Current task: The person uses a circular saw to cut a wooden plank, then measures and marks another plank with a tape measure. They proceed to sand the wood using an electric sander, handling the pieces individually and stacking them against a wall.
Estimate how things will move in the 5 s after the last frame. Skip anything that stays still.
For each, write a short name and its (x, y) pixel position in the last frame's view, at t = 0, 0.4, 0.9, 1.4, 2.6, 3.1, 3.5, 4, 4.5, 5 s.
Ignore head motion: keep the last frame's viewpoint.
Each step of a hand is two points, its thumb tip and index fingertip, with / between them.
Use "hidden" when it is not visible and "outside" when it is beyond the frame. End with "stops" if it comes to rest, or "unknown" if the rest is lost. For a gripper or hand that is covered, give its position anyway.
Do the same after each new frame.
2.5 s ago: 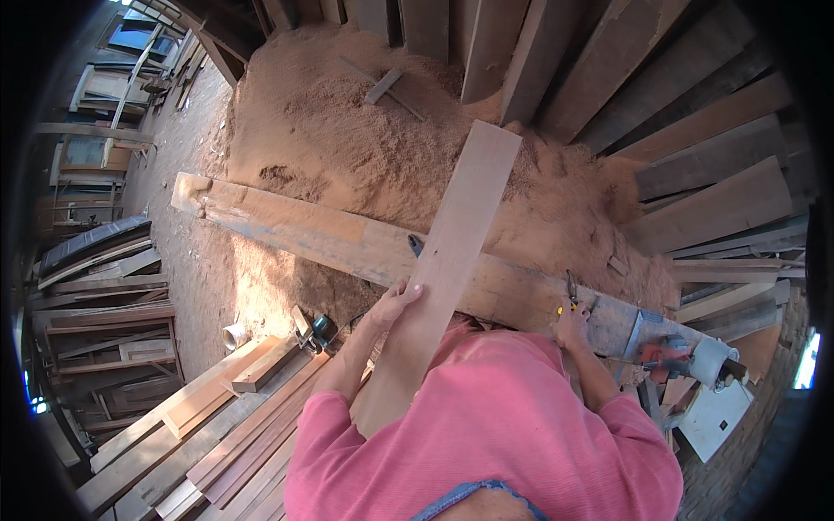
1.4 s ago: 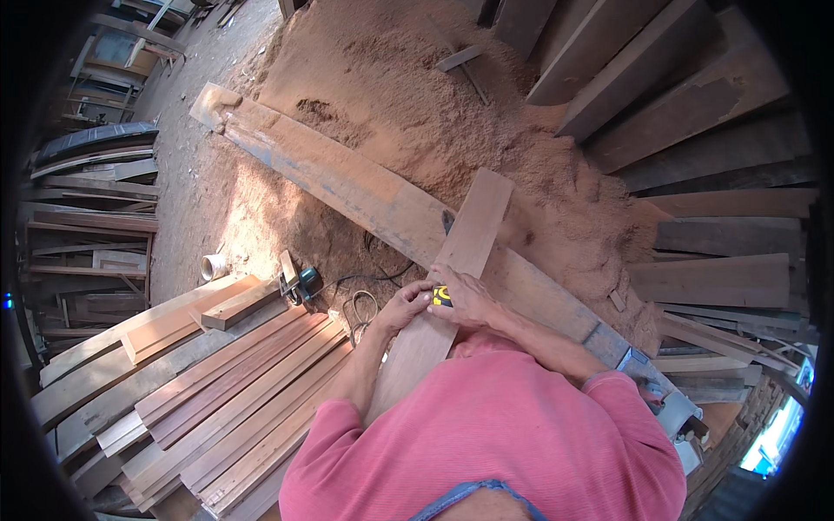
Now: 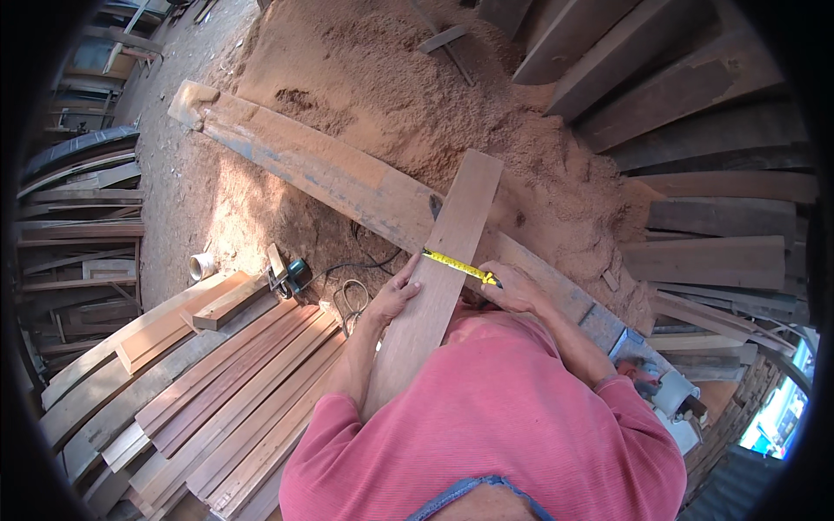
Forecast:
light brown flat wooden plank: (438, 279) (437, 281) (429, 220) (458, 112) (486, 100) stops
yellow and black tape measure: (490, 279) (512, 274) (579, 320) stops
thick grey weathered wooden beam: (612, 55) (612, 55) (612, 55) (612, 55) (612, 55) (626, 48) (620, 44) (618, 44) (630, 57) (619, 62)
left hand: (422, 286)/(417, 254) (434, 293)/(430, 277) (424, 238)/(424, 196) (471, 142)/(461, 110) (493, 226)/(484, 207) (504, 221)/(497, 205) (532, 181)/(527, 168) (515, 201)/(513, 185) (534, 196)/(531, 181) (650, 88)/(624, 24)
right hand: (487, 289)/(485, 272) (508, 279)/(516, 254) (553, 272)/(561, 260) (568, 282)/(579, 277) (664, 152)/(675, 142) unknown

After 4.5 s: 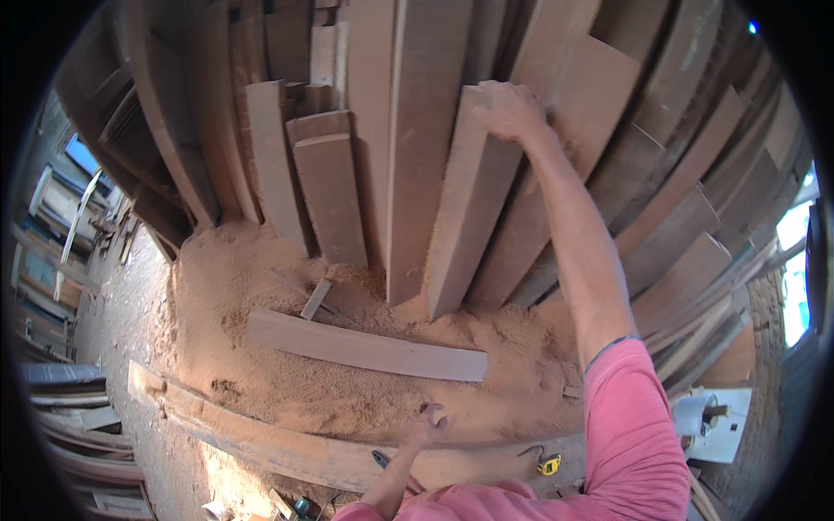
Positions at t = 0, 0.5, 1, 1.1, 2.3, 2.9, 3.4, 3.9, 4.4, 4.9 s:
thick grey weathered wooden beam: (472, 206) (453, 242) (364, 345) (371, 379) (421, 407) (420, 410) (439, 418) (453, 418) (454, 409) (446, 411)
red-handled pliers: (397, 472) (397, 472) (397, 472) (397, 472) (397, 472) (397, 472) (397, 472) (398, 484) (370, 456) (508, 464)
left hand: (448, 419)/(440, 405) (480, 323)/(423, 268) (413, 420)/(391, 378) (377, 450)/(357, 411) (386, 503)/(400, 496) (380, 500)/(396, 497) (423, 517)/(414, 495) (437, 520)/(415, 492) (430, 516)/(411, 487) (429, 513)/(407, 487)
right hand: (481, 108)/(486, 85) (475, 233)/(509, 164) (543, 429)/(537, 393) (507, 406)/(493, 401) (425, 442)/(437, 428) (430, 436)/(437, 433) (453, 443)/(455, 442) (388, 479)/(391, 467) (364, 445)/(369, 450) (503, 455)/(517, 445)

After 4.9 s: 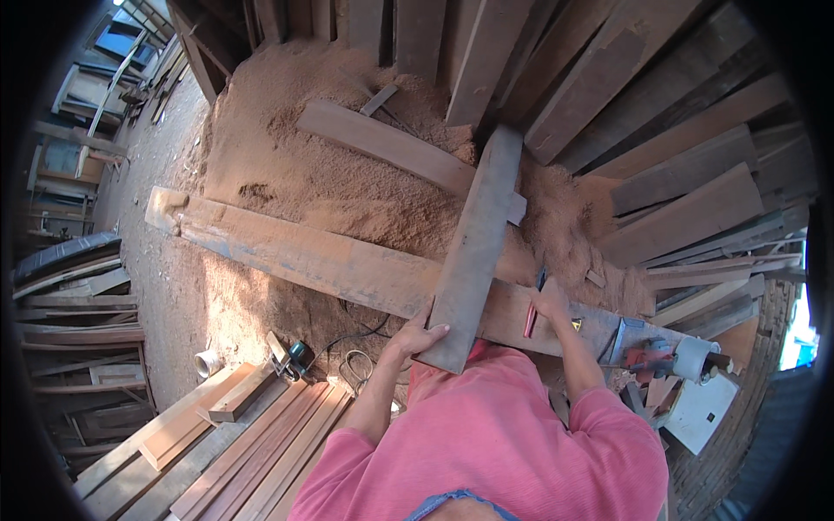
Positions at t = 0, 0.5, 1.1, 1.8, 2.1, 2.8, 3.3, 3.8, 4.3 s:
thick grey weathered wooden beam: (477, 247) (479, 242) (448, 265) (442, 266) (446, 262) (439, 271) (443, 261) (434, 265) (436, 254)
red-handled pliers: (534, 306) (540, 327) stops
left hand: (449, 328)/(431, 296) (446, 322)/(425, 299) (388, 350)/(406, 349) (390, 335)/(372, 313) (426, 360)/(403, 309) (402, 374)/(382, 334) (432, 386)/(410, 354) (456, 381)/(430, 359) (471, 383)/(424, 365)
right hand: (535, 289)/(548, 285) (489, 288)/(484, 299) (432, 324)/(444, 324) (431, 321)/(439, 323) (432, 320)/(436, 317) (444, 296)/(444, 300) (445, 307)/(446, 309) (471, 319)/(468, 315) (450, 327)/(460, 310)

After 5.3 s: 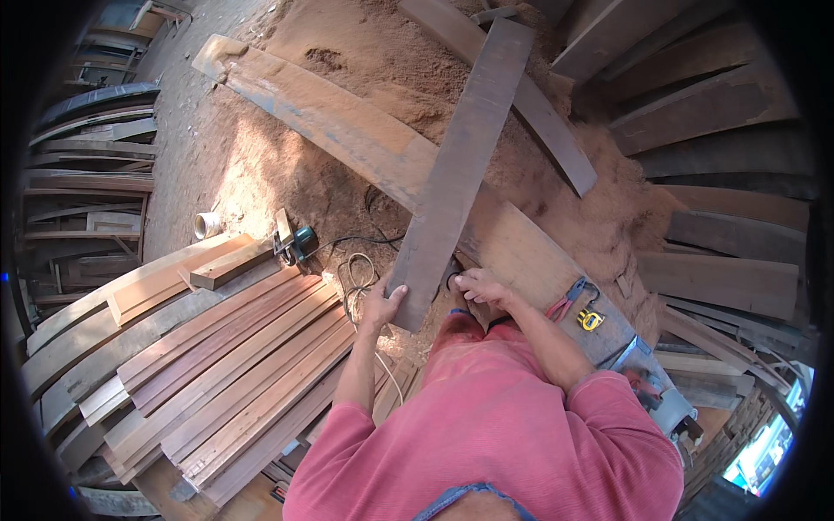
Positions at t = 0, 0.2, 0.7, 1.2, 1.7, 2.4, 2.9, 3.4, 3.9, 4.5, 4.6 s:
yellow and black tape measure: (590, 319) (590, 319) (590, 319) (590, 319) (590, 319) (590, 319) (590, 318) (590, 317) (594, 316) (506, 281) (492, 284)
thick grey weathered wooden beam: (461, 169) (465, 152) (452, 154) (427, 153) (389, 153) (383, 138) (360, 176) (389, 171) (381, 182) (361, 187) (361, 187)
left hand: (406, 289)/(390, 269) (427, 299)/(388, 265) (413, 306)/(373, 262) (400, 301)/(374, 257) (392, 299)/(383, 263) (407, 304)/(372, 283) (395, 296)/(391, 283) (444, 265)/(443, 257) (456, 279)/(430, 251) (493, 277)/(490, 263) (484, 276)/(479, 260)
right hand: (455, 277)/(459, 285) (445, 269)/(450, 278) (424, 264)/(428, 271) (419, 262)/(434, 268) (406, 260)/(425, 257) (395, 265)/(420, 248) (548, 263)/(557, 254) (591, 320)/(611, 312) (586, 325)/(602, 305) (508, 302)/(497, 262) (494, 299)/(486, 256)

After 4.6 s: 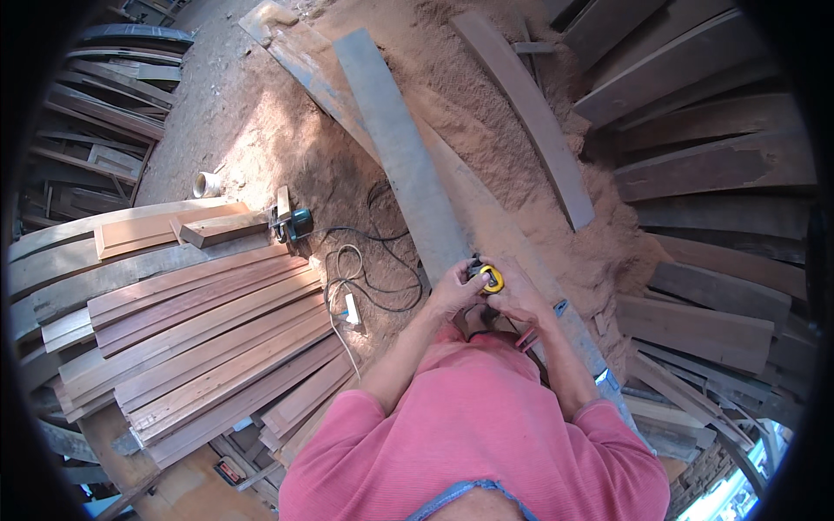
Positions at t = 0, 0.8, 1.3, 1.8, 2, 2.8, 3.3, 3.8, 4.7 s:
yellow and black tape measure: (490, 279) (457, 278) (493, 202) (499, 195) (499, 184) (548, 277) (567, 321) stops
thick grey weathered wooden beam: (408, 164) (408, 164) (408, 164) (408, 164) (408, 164) (379, 155) (386, 163) (219, 173) (297, 134)
left hand: (482, 273)/(478, 260) (446, 277)/(447, 274) (406, 233)/(404, 233) (411, 227)/(407, 230) (409, 220)/(404, 220) (383, 269)/(385, 262) (437, 255)/(439, 251) (285, 234)/(322, 184) (314, 225)/(362, 183)
right hand: (489, 294)/(488, 253) (451, 284)/(455, 253) (494, 221)/(478, 204) (500, 211)/(485, 194) (498, 203)/(484, 184) (558, 321)/(575, 304) (485, 268)/(493, 254) (390, 223)/(383, 156) (456, 227)/(432, 162)

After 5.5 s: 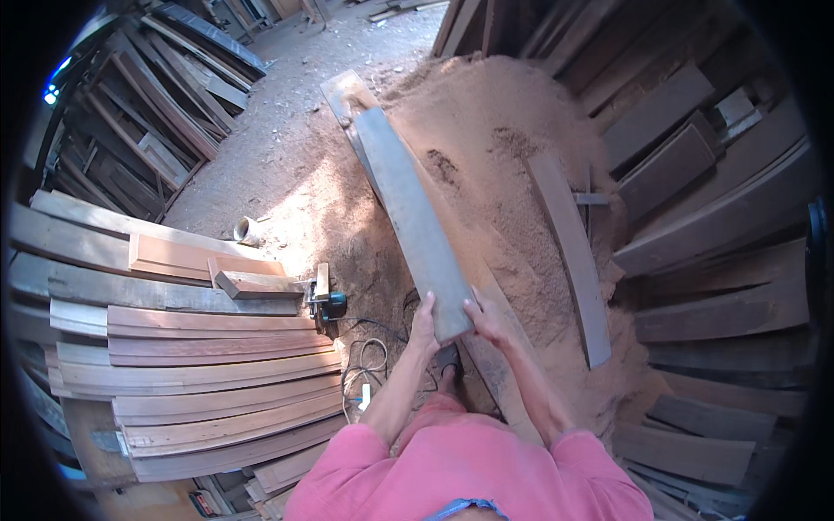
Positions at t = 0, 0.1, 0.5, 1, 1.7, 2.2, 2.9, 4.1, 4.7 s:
thick grey weathered wooden beam: (414, 221) (411, 206) (430, 206) (428, 201) (411, 200) (411, 200) (411, 200) (407, 198) (405, 199)
red electric hand planer: hidden hidden hidden outside (598, 518) (620, 509) (519, 352) (471, 280) (459, 284)
left hand: (432, 294)/(445, 291) (440, 286)/(440, 283) (456, 290)/(446, 281) (458, 278)/(446, 285) (556, 425)/(564, 395) (562, 440)/(571, 418) (430, 289)/(405, 271) (440, 303)/(424, 283) (441, 315)/(424, 296)
right hand: (466, 303)/(471, 289) (464, 291)/(469, 280) (549, 331)/(549, 328) (604, 489)/(607, 500) (603, 520)/(603, 519) (607, 511)/(608, 511) (522, 373)/(525, 365) (469, 293)/(481, 269) (465, 302)/(471, 281)

